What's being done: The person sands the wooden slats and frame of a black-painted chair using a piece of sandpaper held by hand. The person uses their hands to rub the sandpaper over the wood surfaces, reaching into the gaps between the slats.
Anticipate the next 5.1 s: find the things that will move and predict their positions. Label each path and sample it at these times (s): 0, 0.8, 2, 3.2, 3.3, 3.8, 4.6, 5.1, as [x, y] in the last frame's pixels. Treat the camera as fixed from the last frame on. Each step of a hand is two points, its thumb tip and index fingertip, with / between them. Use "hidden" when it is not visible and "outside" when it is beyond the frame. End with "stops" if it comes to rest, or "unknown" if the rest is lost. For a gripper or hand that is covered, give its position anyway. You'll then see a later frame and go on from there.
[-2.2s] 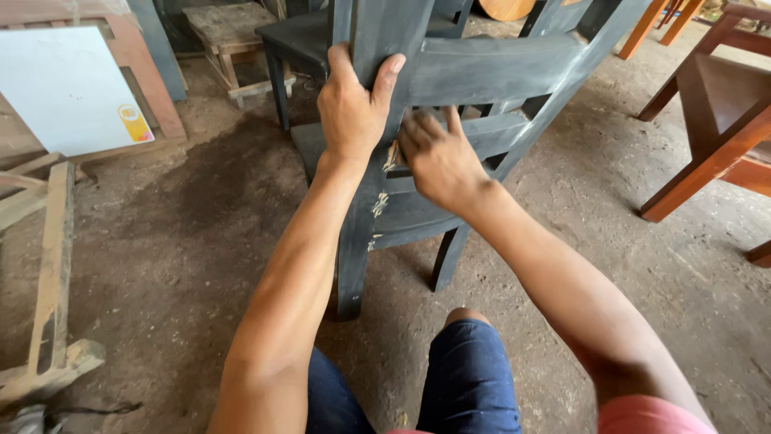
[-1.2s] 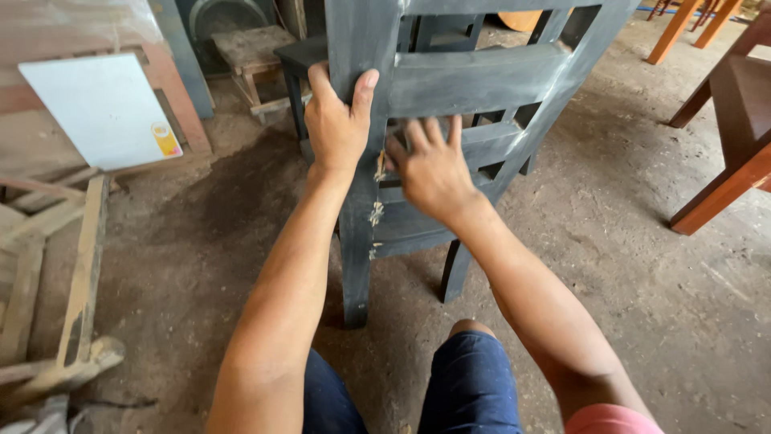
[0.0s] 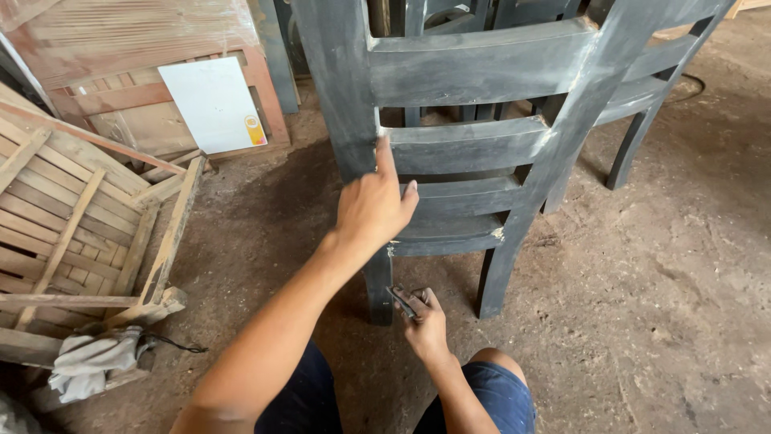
small folded gray sandpaper: [404, 303] [388, 295] [385, 269] [387, 144] [378, 137] [385, 135] [373, 149] hidden
left hand: [407, 187]/[381, 166] [379, 278]/[382, 269] [378, 269]/[378, 262] [340, 103]/[293, 65] [338, 58]/[266, 16] [349, 53]/[306, 22] stops
right hand: [400, 306]/[399, 291] [381, 301]/[387, 285] [388, 276]/[391, 262] [388, 152]/[393, 151] [385, 140]/[390, 139] [374, 136]/[377, 124] [387, 151]/[368, 128] [394, 156]/[380, 133]

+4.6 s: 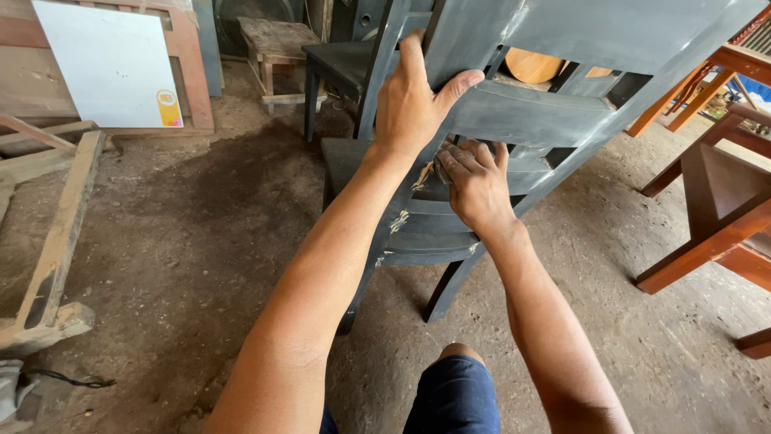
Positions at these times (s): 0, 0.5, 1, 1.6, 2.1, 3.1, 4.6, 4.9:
small folded gray sandpaper: [442, 169] hidden hidden hidden hidden hidden [460, 174] hidden
right hand: [455, 173]/[442, 148] [457, 177]/[442, 153] [465, 176]/[442, 157] [448, 183]/[444, 152] [444, 173]/[445, 150] [445, 177]/[444, 154] [461, 182]/[458, 157] [450, 177]/[445, 149]

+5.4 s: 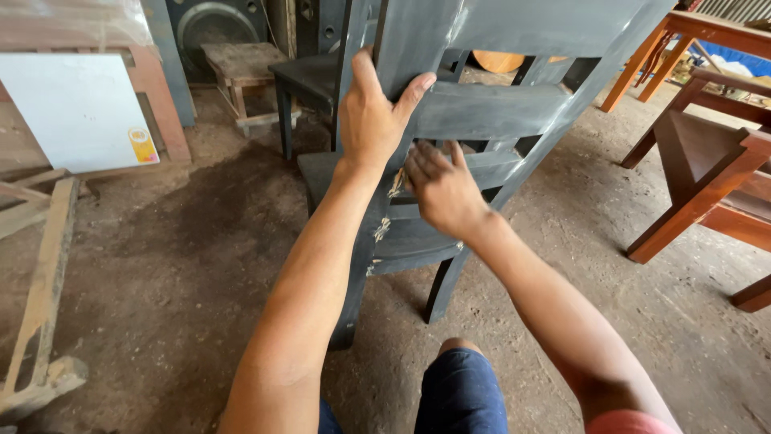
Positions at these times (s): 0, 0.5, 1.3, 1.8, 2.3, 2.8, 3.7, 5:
small folded gray sandpaper: hidden hidden [423, 164] [442, 232] [460, 293] [480, 299] [472, 237] [412, 171]
left hand: [432, 81]/[373, 50] [431, 84]/[372, 54] [430, 86]/[373, 55] [430, 86]/[373, 60] [410, 181]/[401, 147] [438, 210]/[408, 165] [418, 116]/[362, 73] [420, 76]/[369, 62]
right hand: [414, 184]/[409, 155] [412, 178]/[410, 157] [432, 176]/[419, 152] [440, 179]/[425, 158] [453, 300]/[454, 273] [474, 307]/[479, 288] [468, 238]/[469, 233] [414, 183]/[405, 155]

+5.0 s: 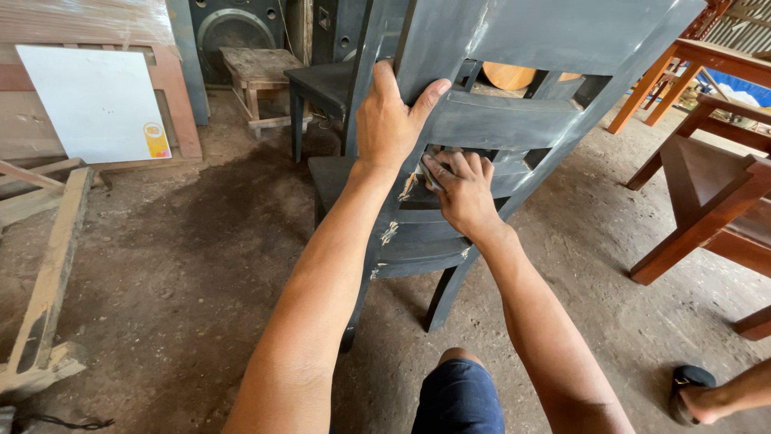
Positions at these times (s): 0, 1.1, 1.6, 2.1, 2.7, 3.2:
small folded gray sandpaper: [430, 176] hidden [553, 209] [538, 170] [532, 200] [476, 280]
left hand: [447, 85]/[397, 69] [448, 87]/[398, 70] [446, 89]/[399, 75] [445, 89]/[397, 73] [445, 89]/[396, 69] [384, 215]/[360, 203]
right hand: [431, 188]/[425, 160] [409, 185]/[425, 157] [551, 218]/[557, 204] [548, 181]/[548, 168] [551, 201]/[535, 182] [464, 279]/[469, 285]

